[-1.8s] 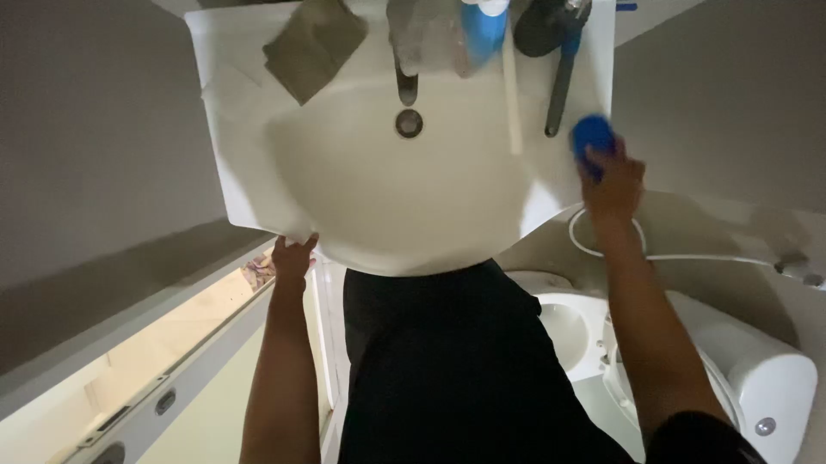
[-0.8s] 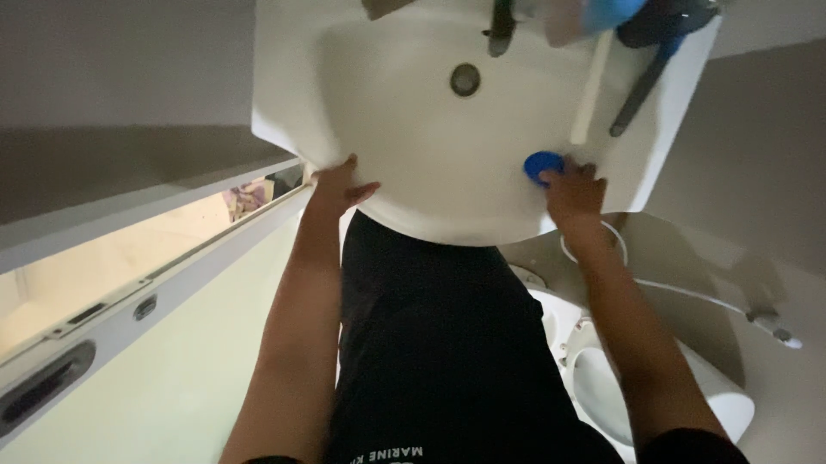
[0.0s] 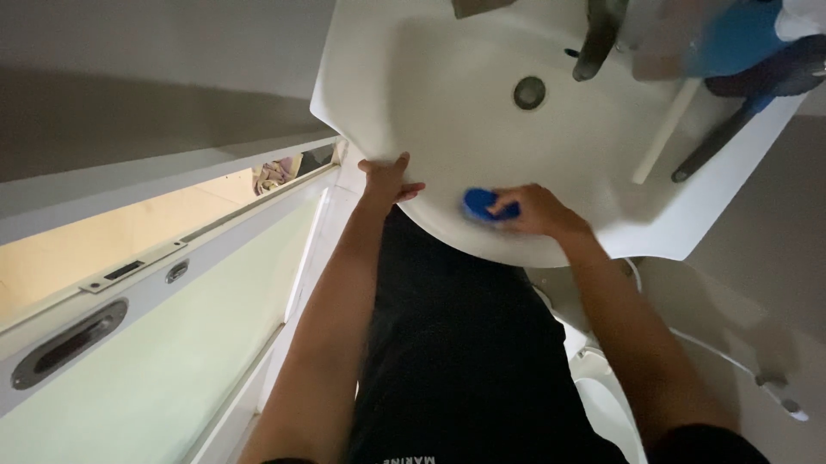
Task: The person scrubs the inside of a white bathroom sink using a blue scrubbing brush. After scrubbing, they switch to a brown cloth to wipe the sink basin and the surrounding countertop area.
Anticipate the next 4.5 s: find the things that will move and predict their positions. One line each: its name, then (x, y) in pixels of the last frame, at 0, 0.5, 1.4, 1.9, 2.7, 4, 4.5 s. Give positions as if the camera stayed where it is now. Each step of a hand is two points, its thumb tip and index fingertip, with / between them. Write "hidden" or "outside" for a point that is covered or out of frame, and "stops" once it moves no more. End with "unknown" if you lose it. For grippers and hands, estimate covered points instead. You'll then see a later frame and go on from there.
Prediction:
blue scrubbing brush: (493, 205) (501, 220) (484, 178) (585, 219) (645, 226) (589, 229) (507, 209)
left hand: (403, 156)/(373, 166) (332, 156)/(346, 142) (414, 111)/(405, 131) (416, 132)/(401, 143) (407, 214)/(411, 212) (392, 166)/(397, 167) (361, 146)/(346, 118)
right hand: (498, 224)/(491, 210) (506, 239)/(499, 223) (484, 200)/(483, 188) (575, 242)/(580, 232) (635, 245)/(643, 236) (589, 249)/(592, 233) (511, 227)/(516, 212)

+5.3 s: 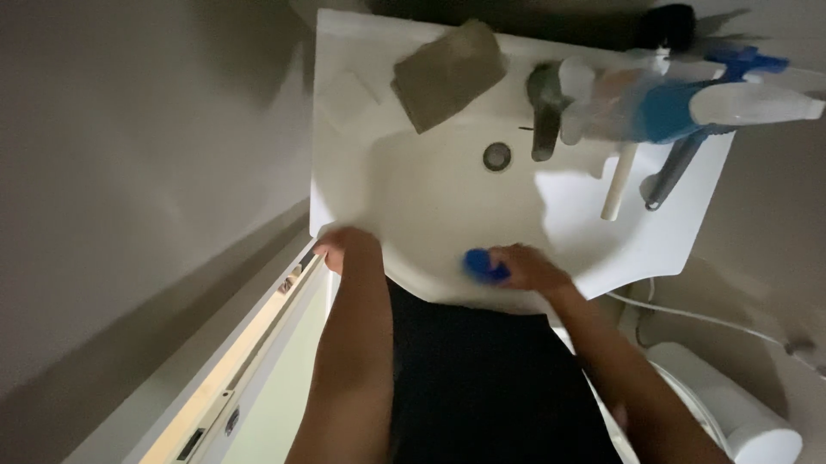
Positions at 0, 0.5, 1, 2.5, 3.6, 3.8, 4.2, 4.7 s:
blue scrubbing brush: (489, 267) (409, 213) (499, 200) (410, 172) (437, 208) (521, 212) (438, 182) (526, 204)
left hand: (337, 236)/(343, 246) (322, 259)/(338, 253) (327, 259)/(336, 246) (312, 259)/(327, 242) (344, 250)/(322, 271) (326, 257)/(323, 265) (314, 252)/(315, 261) (305, 258)/(318, 255)
right hand: (494, 286)/(493, 265) (415, 239)/(414, 210) (501, 220)/(486, 190) (394, 188)/(414, 175) (441, 222)/(429, 207) (521, 226)/(505, 214) (445, 196)/(431, 183) (491, 242)/(483, 227)

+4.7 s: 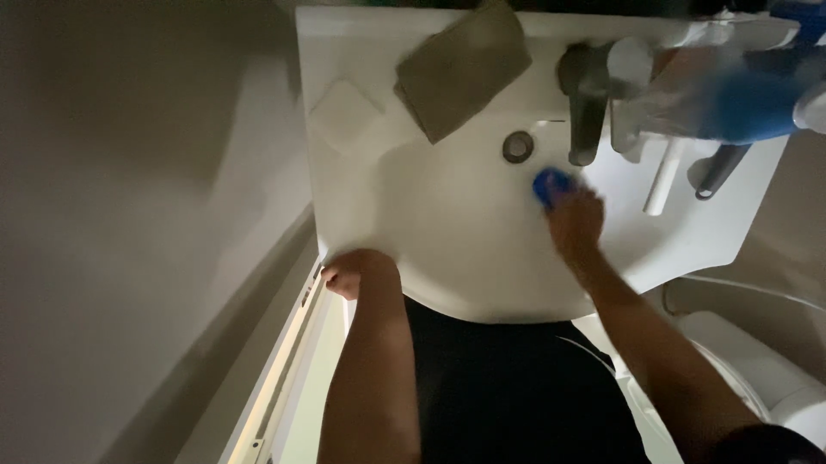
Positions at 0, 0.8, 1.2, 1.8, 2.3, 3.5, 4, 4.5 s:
blue scrubbing brush: (556, 191) (438, 201) (466, 235) (443, 166) (506, 202) (467, 273) (510, 262) (567, 263)
left hand: (322, 278)/(334, 270) (316, 286)/(325, 267) (319, 274)/(335, 265) (312, 280)/(328, 269) (329, 266)/(323, 284) (344, 262)/(318, 293) (323, 253)/(343, 255) (297, 239)/(311, 240)
right hand: (518, 235)/(509, 219) (433, 232)/(426, 203) (467, 242)/(457, 220) (428, 218)/(415, 199) (499, 223)/(487, 206) (473, 295)/(450, 270) (510, 281)/(497, 253) (556, 282)/(561, 258)

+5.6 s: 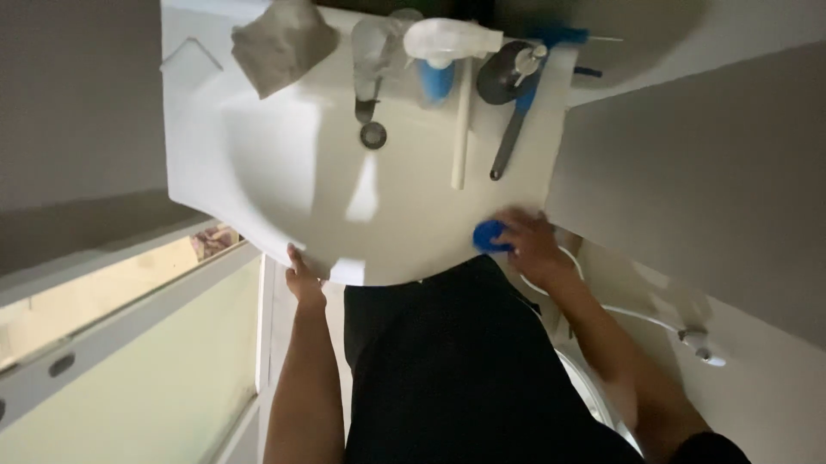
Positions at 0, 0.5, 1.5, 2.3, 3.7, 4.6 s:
blue scrubbing brush: (499, 236) (468, 251) (393, 236) (356, 238) (405, 154) (278, 164)
left hand: (286, 247)/(297, 260) (302, 256)/(294, 267) (208, 142)/(157, 125) (134, 105)/(166, 133) (123, 121)/(145, 139) (121, 119)/(141, 135)
right hand: (511, 250)/(502, 241) (475, 263)/(462, 259) (395, 254)/(393, 231) (357, 246)/(357, 234) (398, 180)/(405, 173) (278, 187)/(273, 169)

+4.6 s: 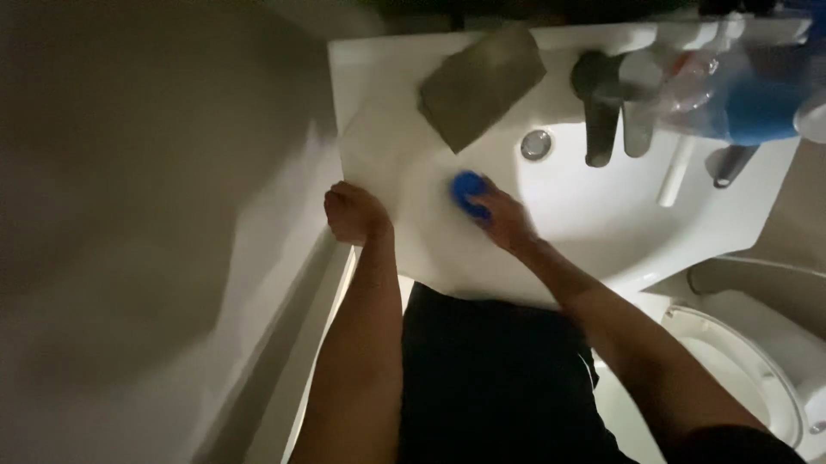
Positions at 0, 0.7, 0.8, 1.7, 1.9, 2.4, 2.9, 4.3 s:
blue scrubbing brush: (472, 196) (548, 177) (487, 212) (463, 213) (497, 232) (463, 238) (571, 224) (505, 179)
right hand: (475, 220)/(471, 203) (535, 208)/(546, 188) (488, 232)/(491, 217) (478, 225)/(478, 215) (502, 236)/(500, 237) (474, 256)/(469, 241) (557, 235)/(552, 226) (504, 195)/(514, 183)

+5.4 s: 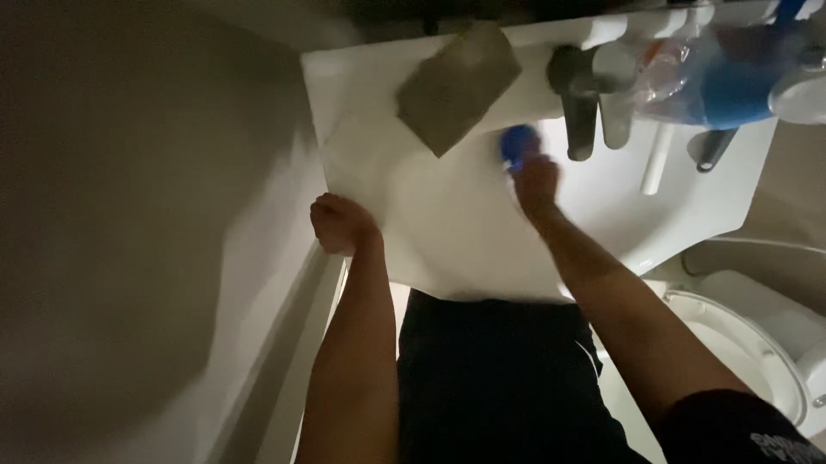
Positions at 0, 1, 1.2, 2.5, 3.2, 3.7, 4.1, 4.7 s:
blue scrubbing brush: (521, 150) (487, 233) (593, 207) (451, 217) (461, 181) (576, 163) (534, 202) (584, 183)
right hand: (525, 182)/(535, 175) (498, 247)/(487, 226) (575, 214)/(578, 193) (462, 230)/(451, 218) (461, 198)/(487, 172) (578, 184)/(572, 178) (526, 217)/(549, 195) (565, 202)/(581, 175)

